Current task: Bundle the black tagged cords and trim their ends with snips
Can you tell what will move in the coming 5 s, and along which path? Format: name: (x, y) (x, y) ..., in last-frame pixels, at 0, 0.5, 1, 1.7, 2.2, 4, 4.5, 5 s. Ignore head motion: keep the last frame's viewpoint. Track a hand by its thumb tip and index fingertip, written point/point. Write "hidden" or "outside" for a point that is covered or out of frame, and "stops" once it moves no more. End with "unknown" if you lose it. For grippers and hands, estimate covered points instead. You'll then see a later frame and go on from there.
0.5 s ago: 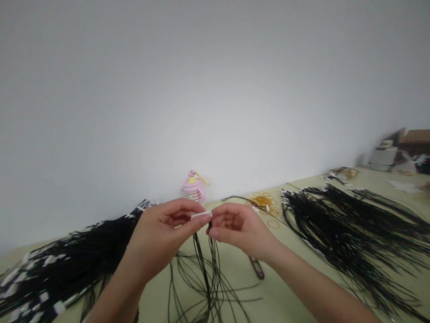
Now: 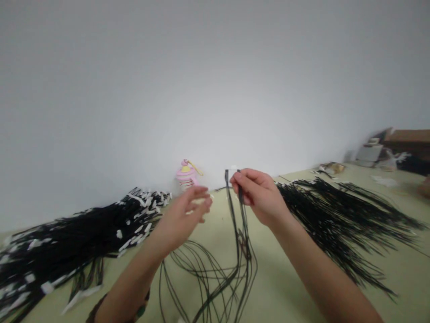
black cord bundle with white ends: (241, 242) (259, 229) (206, 227) (155, 237) (165, 241) (93, 278) (198, 256) (206, 241)
left hand: (211, 203)/(210, 195) (168, 240)/(167, 236) (174, 178)/(177, 187) (114, 165)/(118, 172) (155, 169)/(159, 177) unknown
right hand: (234, 174)/(232, 184) (241, 170)/(236, 178) (204, 217)/(206, 225) (201, 278)/(200, 289) (205, 309)/(168, 258) (203, 218)/(205, 212) (219, 206)/(216, 194) (216, 202)/(211, 195)

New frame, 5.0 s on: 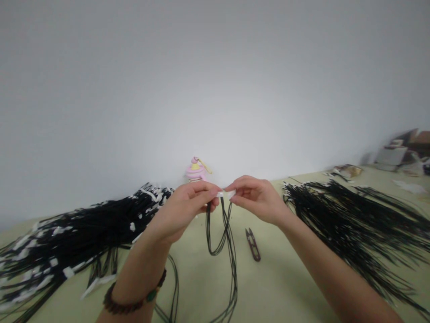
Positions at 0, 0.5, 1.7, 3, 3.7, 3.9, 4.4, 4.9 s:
black cord bundle with white ends: (223, 238) (227, 249) (220, 232) (241, 242) (227, 256) (215, 258) (211, 256) (206, 256)
left hand: (222, 192)/(222, 200) (224, 195)/(221, 206) (215, 188)/(214, 196) (210, 249)/(203, 238) (232, 200)/(234, 197) (221, 196)/(222, 197) (204, 188)/(206, 189) (212, 204)/(216, 208)
right hand: (230, 199)/(225, 192) (229, 202)/(222, 193) (226, 199)/(223, 182) (242, 176)/(240, 174) (228, 197)/(227, 197) (233, 198)/(232, 197) outside (261, 277)/(259, 270)

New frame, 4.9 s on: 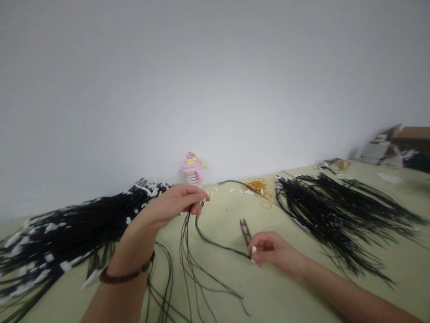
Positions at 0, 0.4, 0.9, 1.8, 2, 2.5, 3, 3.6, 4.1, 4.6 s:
black cord bundle with white ends: (202, 244) (218, 243) (220, 257) (233, 259) (228, 244) (199, 252) (205, 237) (213, 231) (215, 223) (209, 221)
left hand: (207, 196)/(210, 199) (206, 195)/(203, 192) (207, 208)/(202, 206) (231, 198)/(229, 203) (215, 188)/(217, 194) (192, 179)/(192, 196) (204, 181)/(202, 200) (209, 182)/(204, 201) (216, 189)/(208, 205) (203, 178)/(200, 191)
right hand: (252, 260)/(251, 255) (265, 218)/(262, 217) (265, 226)/(258, 219) (256, 225)/(249, 218) (254, 205)/(246, 198) (243, 205)/(237, 196) (231, 198)/(224, 187) (233, 192)/(226, 193) (233, 192)/(230, 177) (241, 184)/(236, 177)

